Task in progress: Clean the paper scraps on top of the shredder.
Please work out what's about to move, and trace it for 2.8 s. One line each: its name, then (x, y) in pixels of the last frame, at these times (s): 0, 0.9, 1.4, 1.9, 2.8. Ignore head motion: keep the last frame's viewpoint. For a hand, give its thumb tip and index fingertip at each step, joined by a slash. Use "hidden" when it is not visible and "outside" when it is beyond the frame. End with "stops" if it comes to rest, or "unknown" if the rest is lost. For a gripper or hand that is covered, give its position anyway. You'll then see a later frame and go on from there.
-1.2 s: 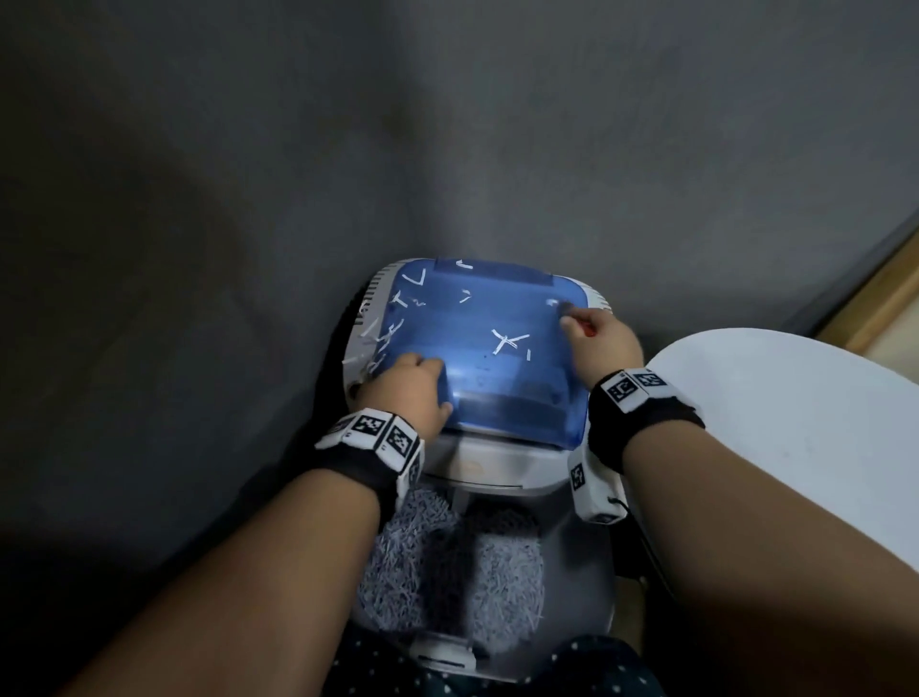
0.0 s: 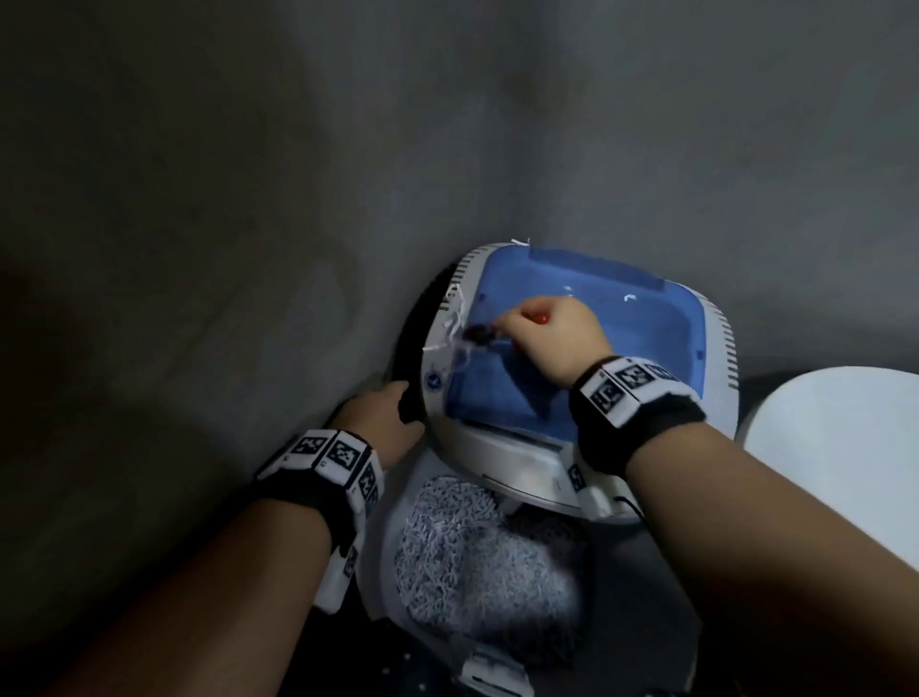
small red-handled brush: (508, 326) (523, 313) (670, 289) (482, 332) (577, 343)
left hand: (420, 422)/(406, 386) (397, 410)/(392, 371) (439, 395)/(427, 346) (409, 385)/(389, 358) (423, 397)/(411, 371)
right hand: (504, 321)/(497, 334) (514, 302)/(509, 320) (665, 279)/(642, 286) (483, 341)/(473, 343) (568, 353)/(552, 342)

